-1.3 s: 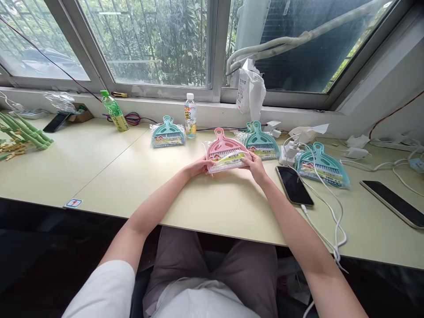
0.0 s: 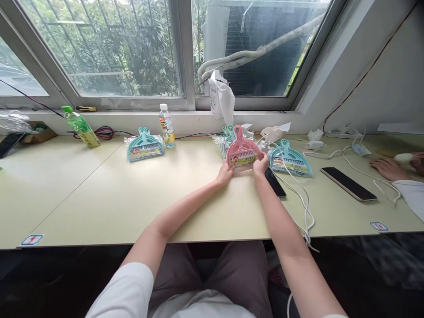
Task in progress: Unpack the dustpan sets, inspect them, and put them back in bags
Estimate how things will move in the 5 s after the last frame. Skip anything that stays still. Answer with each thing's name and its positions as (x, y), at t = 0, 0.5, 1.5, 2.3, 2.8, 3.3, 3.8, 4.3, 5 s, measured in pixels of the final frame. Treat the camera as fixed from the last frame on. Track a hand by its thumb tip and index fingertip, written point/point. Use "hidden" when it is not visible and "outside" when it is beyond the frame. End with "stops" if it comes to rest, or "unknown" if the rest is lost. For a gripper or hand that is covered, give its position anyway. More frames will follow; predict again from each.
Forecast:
teal dustpan: (145, 145) (145, 145) (145, 145) (181, 160) (203, 165) (201, 162) (194, 148) (202, 156) (204, 165)
small teal brush: (145, 148) (145, 148) (145, 148) (182, 160) (204, 167) (201, 163) (195, 151) (203, 157) (205, 166)
printed paper label: (145, 153) (145, 153) (145, 153) hidden hidden hidden (197, 159) (205, 166) (210, 170)
clear plastic bag: (144, 148) (144, 148) (144, 148) (180, 161) (202, 167) (200, 163) (195, 153) (202, 157) (198, 143)
left hand: (235, 167)/(232, 160) (227, 160)/(225, 153) unknown
right hand: (256, 157)/(258, 152) (249, 153)/(253, 148) (232, 165)/(238, 153) (228, 166)/(221, 155) (215, 175)/(207, 177) (219, 168)/(210, 168) (207, 173)/(205, 174) (211, 165)/(217, 163) (212, 166)/(214, 162)

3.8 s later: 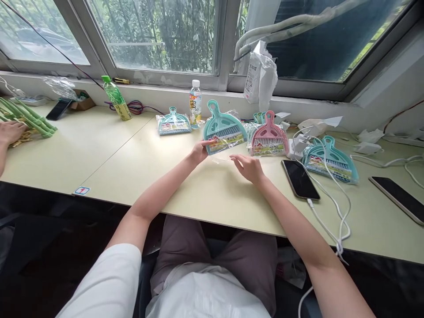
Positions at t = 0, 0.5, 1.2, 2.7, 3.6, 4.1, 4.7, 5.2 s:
teal dustpan: (223, 131) (230, 140) (229, 151) (230, 153) (241, 146) (243, 146) (245, 140) (211, 139)
small teal brush: (224, 133) (231, 142) (231, 151) (231, 153) (242, 147) (244, 147) (246, 142) (213, 142)
printed paper label: (226, 142) (234, 150) (237, 156) (237, 155) (247, 155) (248, 155) (251, 152) (237, 168)
clear plastic bag: (224, 136) (231, 141) (227, 125) (205, 142) (199, 141) stops
left hand: (215, 141)/(218, 137) (214, 138)/(221, 139) (199, 133)/(207, 136) (198, 136)/(203, 126) (222, 145)/(221, 131) (227, 149)/(225, 135) (223, 137)/(227, 132) (191, 128)/(199, 130)
right hand: (234, 159)/(230, 160) (239, 151)/(245, 150) (241, 152)/(243, 148) (241, 153)/(245, 154) (250, 155)/(255, 155) (252, 155)/(256, 156) (251, 152)/(257, 155) (241, 162)/(248, 149)

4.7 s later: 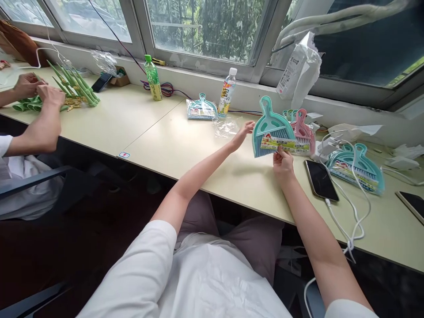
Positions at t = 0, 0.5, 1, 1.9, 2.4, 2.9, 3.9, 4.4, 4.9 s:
teal dustpan: (273, 133) (240, 127) (268, 140) (236, 145) (237, 149) (237, 150) (255, 162) stops
small teal brush: (274, 134) (241, 130) (261, 144) (283, 150) (272, 171) (272, 170) (259, 166) stops
printed paper label: (278, 144) (260, 157) (260, 159) (260, 163) (260, 163) (260, 163) hidden hidden hidden
left hand: (254, 126)/(257, 122) (224, 113)/(230, 117) (260, 145)/(260, 138) (228, 128)/(227, 135) (228, 133)/(225, 137) (228, 138)/(225, 139) (240, 147)/(247, 145) (242, 147)/(249, 147) (245, 143)/(254, 141)
right hand: (277, 145)/(282, 148) (265, 153)/(273, 141) (262, 147)/(267, 139) (288, 139)/(288, 142) (268, 158)/(272, 159) (270, 158)/(273, 158) (252, 153)/(253, 153) (254, 151)/(254, 151) (257, 149)/(257, 152)

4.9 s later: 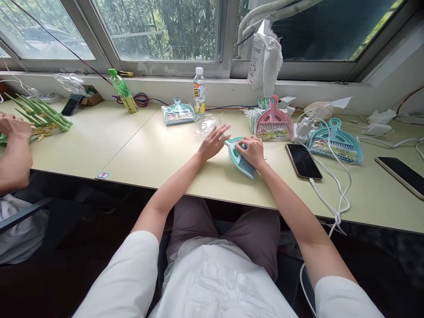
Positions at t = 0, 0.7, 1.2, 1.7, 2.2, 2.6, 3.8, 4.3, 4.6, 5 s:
teal dustpan: (240, 156) (241, 154) (241, 143) (221, 128) (214, 132) (228, 133) (234, 131) (235, 132) (242, 130) (242, 131)
small teal brush: (243, 159) (244, 157) (242, 145) (223, 131) (216, 133) (230, 136) (234, 132) (235, 132) (243, 130) (242, 131)
printed paper label: hidden hidden hidden (247, 151) (230, 148) (280, 114) (238, 134) (239, 138) (245, 135) (244, 137)
left hand: (223, 141)/(231, 137) (221, 133)/(224, 133) (235, 137)/(239, 130) (213, 128)/(207, 120) (207, 129)/(204, 130) (221, 133)/(218, 130) (230, 143)/(225, 127) (228, 134)/(229, 127) (215, 135)/(214, 129) (214, 133)/(203, 124)
right hand: (236, 144)/(237, 147) (235, 146)/(235, 145) (247, 131)/(246, 133) (244, 146)/(242, 143) (234, 154)/(227, 150) (283, 122)/(278, 120) (241, 136)/(248, 129) (237, 139)/(241, 137) (244, 137)/(249, 134) (244, 139)/(248, 136)

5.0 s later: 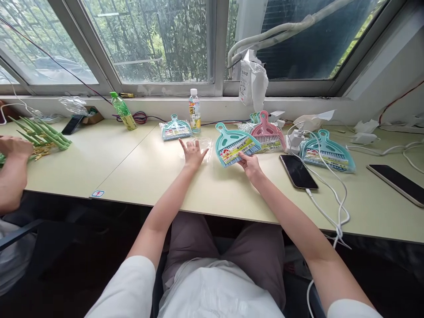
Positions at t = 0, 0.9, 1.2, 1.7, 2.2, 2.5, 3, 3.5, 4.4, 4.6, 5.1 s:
teal dustpan: (236, 145) (227, 156) (227, 153) (229, 147) (233, 145) (235, 145) (238, 142) (237, 140) (235, 141) (238, 141) (233, 138)
small teal brush: (237, 145) (228, 156) (228, 154) (230, 147) (234, 146) (236, 145) (239, 143) (238, 141) (236, 143) (239, 142) (233, 141)
printed paper label: (238, 151) (230, 159) (231, 156) (234, 152) (236, 150) (238, 150) (241, 149) (240, 148) (237, 152) (239, 153) (235, 150)
clear plastic bag: (199, 148) (200, 143) (207, 135) (210, 126) (219, 137) (222, 137) (228, 137) (229, 137) (233, 143) (236, 143) (231, 141)
left hand: (209, 148)/(199, 139) (193, 145)/(197, 134) (208, 147)/(211, 136) (201, 135)/(200, 132) (225, 153)/(230, 154) (219, 147)/(223, 147) (228, 152)/(237, 153) (228, 151)/(234, 149) (228, 154)/(228, 150) (230, 155)/(230, 151) (225, 152)/(225, 148)
right hand: (238, 152)/(242, 149) (231, 159)/(234, 155) (230, 157)/(233, 154) (233, 153)/(237, 150) (236, 152)/(242, 151) (237, 152)/(243, 151) (241, 149)/(246, 149) (241, 150)/(245, 148) (246, 145)/(247, 148) (251, 144)/(251, 149) (237, 151)/(242, 147)

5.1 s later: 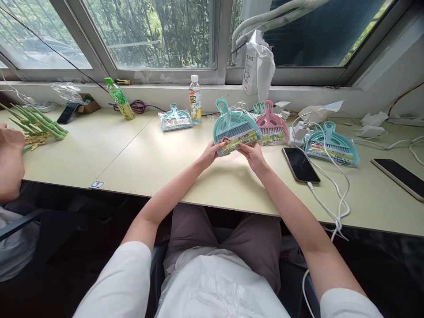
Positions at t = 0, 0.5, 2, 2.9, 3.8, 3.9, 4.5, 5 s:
teal dustpan: (235, 129) (238, 131) (236, 131) (224, 136) (230, 138) (230, 140) (235, 136) (232, 136)
small teal brush: (235, 132) (239, 133) (236, 133) (225, 138) (230, 141) (230, 142) (235, 139) (232, 139)
printed paper label: (237, 141) (241, 139) (238, 141) (227, 143) (230, 148) stops
clear plastic bag: (235, 129) (235, 131) (236, 134) (224, 138) (230, 142) (230, 143) (235, 139) (232, 139)
left hand: (226, 143)/(226, 140) (230, 144)/(236, 144) (229, 147)/(229, 141) (215, 146)/(218, 147) (219, 151)/(224, 146) (219, 151)/(225, 146) (226, 151)/(218, 130) (218, 141)/(211, 130)
right hand: (239, 143)/(244, 138) (243, 141)/(249, 140) (242, 144)/(243, 143) (246, 139)/(241, 143) (246, 140)/(244, 141) (245, 139)/(246, 136) (248, 140)/(254, 128) (244, 140)/(250, 130)

